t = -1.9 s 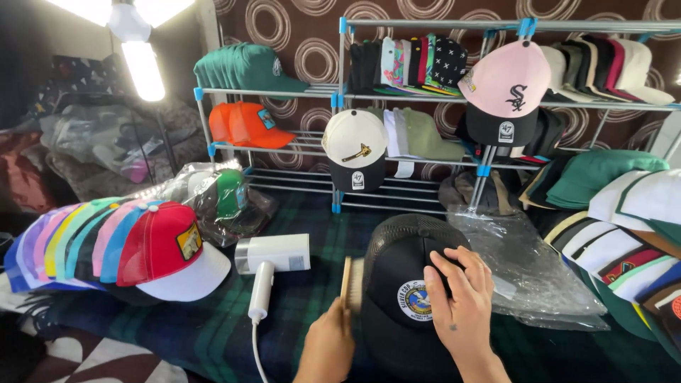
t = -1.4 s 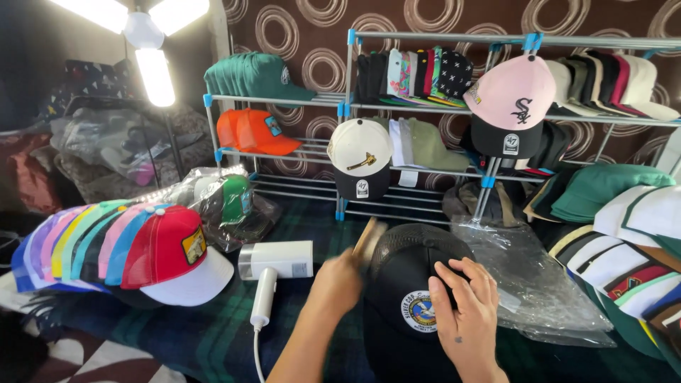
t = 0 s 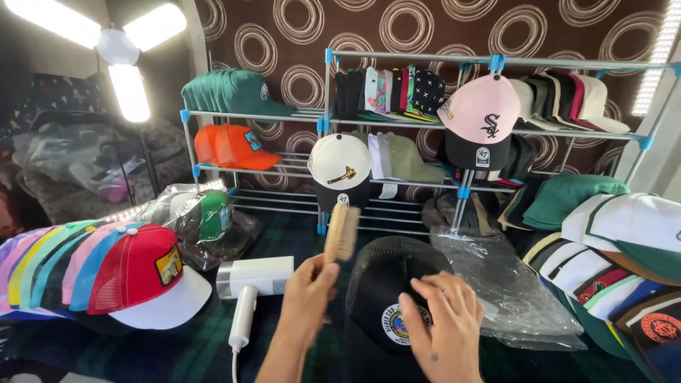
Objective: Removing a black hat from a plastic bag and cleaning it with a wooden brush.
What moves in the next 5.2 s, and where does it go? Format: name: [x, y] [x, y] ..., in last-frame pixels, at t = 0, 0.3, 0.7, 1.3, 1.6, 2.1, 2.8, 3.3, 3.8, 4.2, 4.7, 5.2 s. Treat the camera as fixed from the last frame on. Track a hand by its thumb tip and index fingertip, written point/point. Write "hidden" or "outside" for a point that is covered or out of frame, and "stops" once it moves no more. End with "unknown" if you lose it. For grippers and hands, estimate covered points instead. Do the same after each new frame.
wooden brush: [339, 236] [389, 247] [420, 241] [411, 236] [406, 233] [416, 243] [470, 311] [467, 283] [460, 312] [463, 319] [455, 310] hidden
left hand: [335, 270]/[334, 264] [418, 279]/[403, 287] [418, 302]/[404, 281] [422, 300]/[406, 281] [425, 302]/[408, 282] [425, 315]/[410, 282] [425, 318]/[412, 285] [425, 321]/[411, 286] stops
right hand: [403, 304]/[410, 284] [419, 315]/[416, 266] [438, 241]/[430, 231] [438, 246]/[424, 243] [440, 252]/[432, 236] [450, 257]/[435, 234] [474, 344]/[474, 328] [474, 332]/[475, 307] [476, 340]/[468, 328] [477, 343]/[475, 333] [463, 294]/[455, 298] [452, 255]/[436, 257]

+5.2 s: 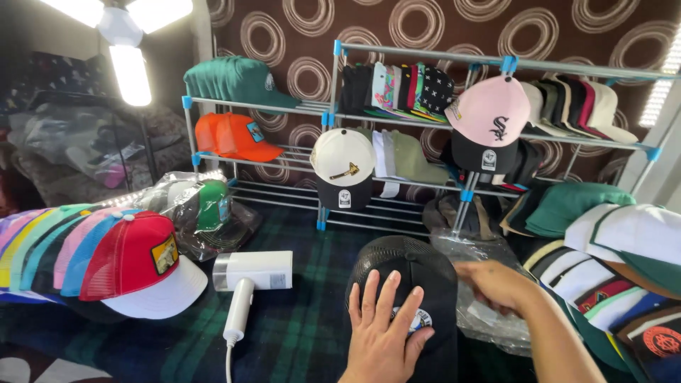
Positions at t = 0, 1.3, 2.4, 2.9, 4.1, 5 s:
wooden brush: hidden [435, 243] [400, 213] [352, 246] [379, 334] [382, 249]
left hand: [430, 326]/[420, 288] [418, 247]/[421, 226] [399, 217]/[388, 219] [332, 269]/[339, 258] [353, 350]/[364, 326] [355, 278]/[350, 254]
right hand: [462, 257]/[444, 259] [407, 295]/[407, 280] [414, 298]/[410, 285] [426, 284]/[420, 278] [436, 254]/[419, 245] [438, 253]/[420, 243]

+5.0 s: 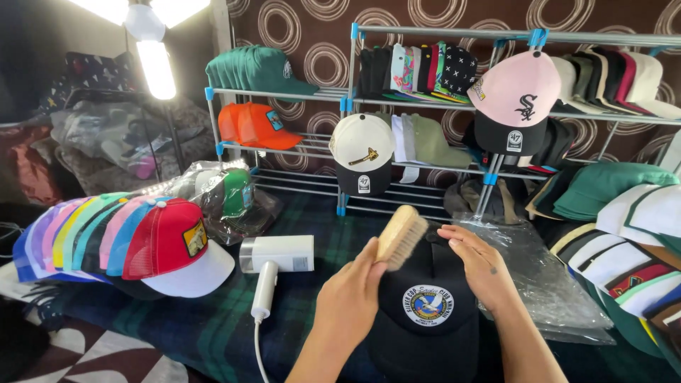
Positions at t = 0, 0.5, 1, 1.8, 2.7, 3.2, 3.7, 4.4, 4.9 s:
wooden brush: [398, 238] [419, 225] [388, 236] [404, 234] [424, 223] [446, 230] [489, 301] [439, 235] [493, 278]
left hand: [371, 267]/[366, 243] [397, 233]/[395, 228] [366, 263]/[362, 246] [426, 278]/[420, 280] [454, 292]/[437, 269] [438, 270]/[420, 254] [441, 275]/[416, 255] [446, 287]/[420, 262] [435, 289]/[418, 258]
right hand: [456, 242]/[437, 232] [457, 246]/[443, 236] [457, 243]/[441, 232] [451, 274]/[440, 243] [445, 221]/[447, 226] [482, 249]/[472, 234] [498, 327]/[492, 310] [483, 275]/[468, 247] [507, 324]/[504, 303]

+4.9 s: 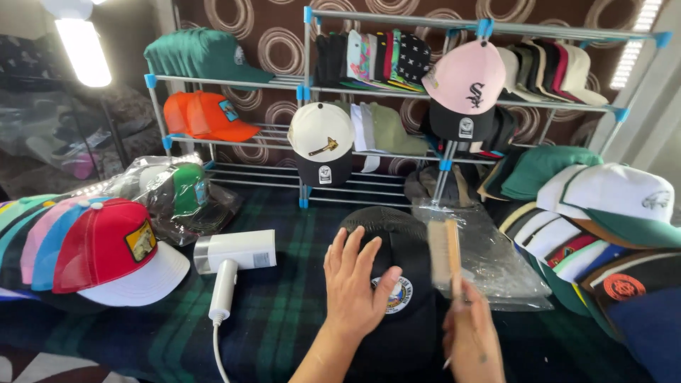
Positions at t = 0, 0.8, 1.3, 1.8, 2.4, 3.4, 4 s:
wooden brush: [449, 259] [390, 346] [341, 337] [436, 336] [473, 318] [362, 317] [416, 226]
left hand: [395, 272]/[379, 243] [322, 319]/[330, 307] [313, 344]/[353, 337] [337, 338]/[359, 324] [350, 340]/[366, 337] unknown
right hand: [462, 300]/[459, 280] [435, 379]/[426, 345] [377, 362]/[372, 335] [472, 367]/[462, 352] [503, 353]/[498, 326] [401, 331]/[397, 301] [449, 261]/[453, 249]

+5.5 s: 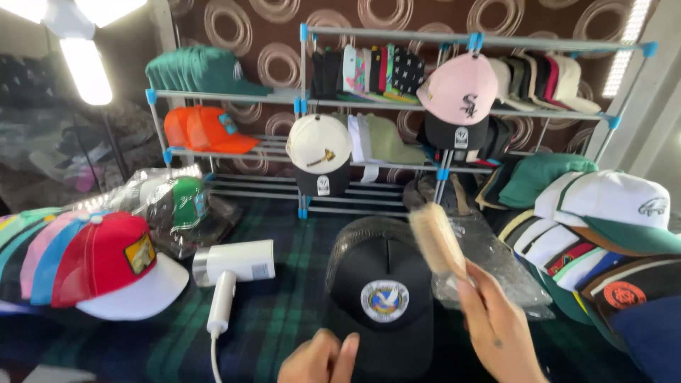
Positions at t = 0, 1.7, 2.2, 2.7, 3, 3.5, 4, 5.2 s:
wooden brush: [439, 243] [443, 316] [442, 292] [444, 253] [443, 295] [401, 200] [380, 210] [415, 226]
left hand: [361, 324]/[338, 353] [398, 276]/[385, 255] [402, 280]/[390, 258] [403, 280]/[391, 257] [403, 282]/[391, 258] [400, 230]/[385, 196] [358, 220]/[358, 222] [377, 220]/[393, 220]
right hand: [459, 282]/[456, 266] [467, 346]/[444, 325] [445, 276]/[442, 281] [468, 306]/[461, 280] [444, 275]/[441, 279] [398, 281]/[397, 262] [388, 297]/[384, 281] [389, 298]/[386, 281]

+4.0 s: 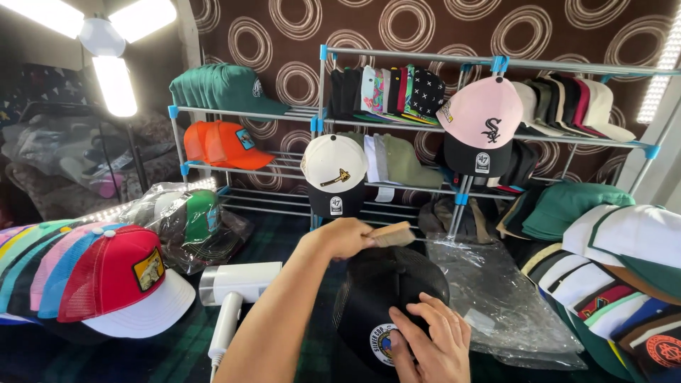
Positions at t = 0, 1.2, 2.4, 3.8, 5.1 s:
wooden brush: [389, 234] [426, 253] [402, 257] [390, 256] [415, 254]
black mesh cap with round patch: [392, 316] [395, 324] [395, 332] [391, 333] [395, 327]
left hand: [367, 243]/[366, 245] [386, 246]/[403, 246] [349, 274]/[374, 243] [348, 291]/[363, 250] [355, 258]/[388, 238]
right hand: [395, 332]/[390, 314] [396, 333]/[393, 314] [400, 330]/[396, 316] [386, 326]/[404, 287] [391, 330]/[413, 292]

